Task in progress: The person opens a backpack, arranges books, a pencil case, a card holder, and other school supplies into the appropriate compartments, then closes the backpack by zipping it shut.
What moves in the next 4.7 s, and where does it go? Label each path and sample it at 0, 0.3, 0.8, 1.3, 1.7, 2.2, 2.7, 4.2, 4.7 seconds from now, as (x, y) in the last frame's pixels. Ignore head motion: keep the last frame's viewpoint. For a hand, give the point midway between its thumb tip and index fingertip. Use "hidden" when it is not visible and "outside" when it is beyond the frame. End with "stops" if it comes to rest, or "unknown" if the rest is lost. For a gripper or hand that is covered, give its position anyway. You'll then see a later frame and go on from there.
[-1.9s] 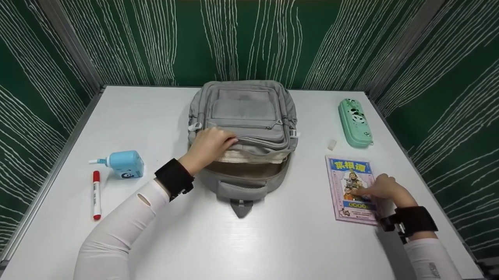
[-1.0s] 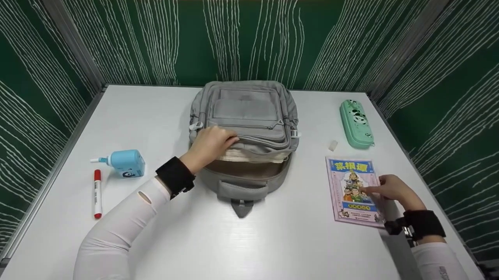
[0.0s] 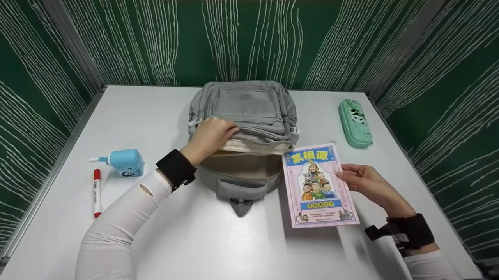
pink illustrated book: (318, 185) (293, 186) (259, 169) (252, 164) (252, 165) (246, 159) hidden hidden hidden
left hand: (248, 129) (248, 128) (248, 128) (248, 128) (248, 128) (248, 128) (248, 130) (243, 154) (245, 161)
right hand: (344, 170) (318, 168) (286, 155) (284, 141) (282, 165) (282, 144) (281, 138) (291, 147) (314, 138)

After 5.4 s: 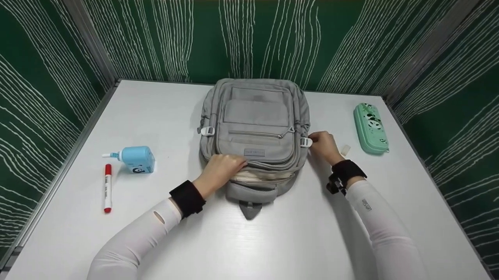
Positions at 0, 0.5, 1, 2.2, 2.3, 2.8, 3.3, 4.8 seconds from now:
gray backpack: (254, 138) (254, 138) (254, 138) (254, 138) (254, 138) (254, 138) (254, 138) (265, 128)
left hand: (256, 163) (254, 163) (254, 163) (254, 163) (254, 163) (254, 163) (250, 160) (276, 154)
right hand: (318, 140) (321, 150) (320, 166) (293, 185) (293, 185) (276, 192) (278, 192) (289, 175)

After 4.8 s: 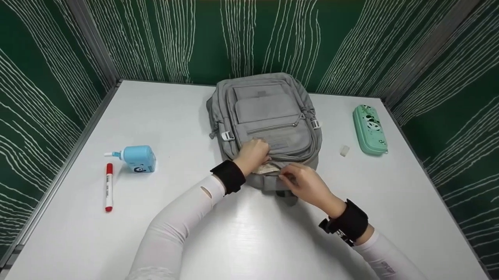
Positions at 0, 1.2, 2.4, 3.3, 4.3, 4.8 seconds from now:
gray backpack: (265, 128) (266, 128) (256, 126) stops
left hand: (276, 155) (262, 147) (273, 156) (236, 131) (221, 146) (231, 151)
right hand: (289, 176) (285, 178) (300, 175) (287, 181) (297, 176) (300, 175)

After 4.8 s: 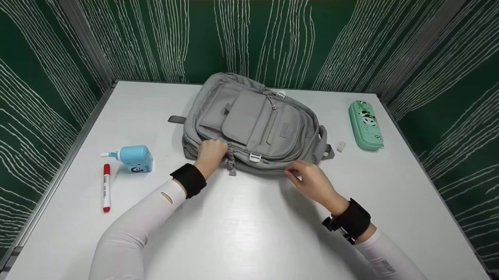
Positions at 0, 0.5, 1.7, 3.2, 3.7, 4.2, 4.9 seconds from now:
gray backpack: (253, 124) (257, 127) (262, 132) (262, 133) (262, 132) (258, 131) (259, 135)
left hand: (228, 149) (240, 157) (255, 163) (256, 170) (249, 170) (231, 161) (219, 143)
right hand: (296, 172) (292, 171) (280, 174) (309, 158) (307, 159) (299, 169) (278, 186)

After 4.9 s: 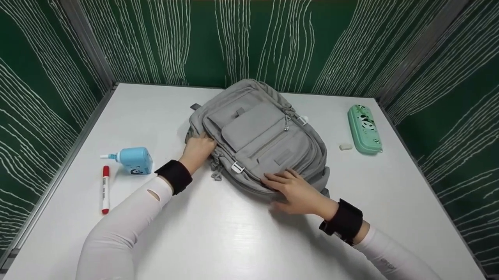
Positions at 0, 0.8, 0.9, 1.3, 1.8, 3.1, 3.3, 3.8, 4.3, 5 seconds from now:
left hand: (219, 145) (254, 168) (263, 177) (269, 185) (254, 180) (236, 160) (241, 161) (261, 165) stops
right hand: (277, 190) (305, 173) (308, 171) (307, 171) (298, 178) (291, 179) (302, 162) (323, 134) stops

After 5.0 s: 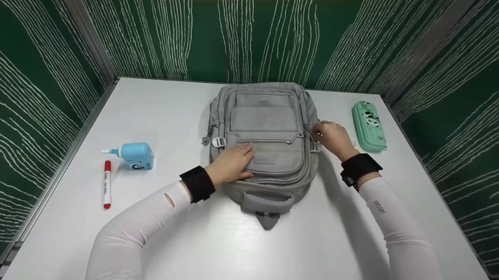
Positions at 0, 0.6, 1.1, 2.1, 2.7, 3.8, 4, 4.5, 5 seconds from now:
right hand: (323, 133) (325, 139) (325, 143) (325, 147) (326, 147) (330, 169) (328, 172) (326, 178) (324, 175)

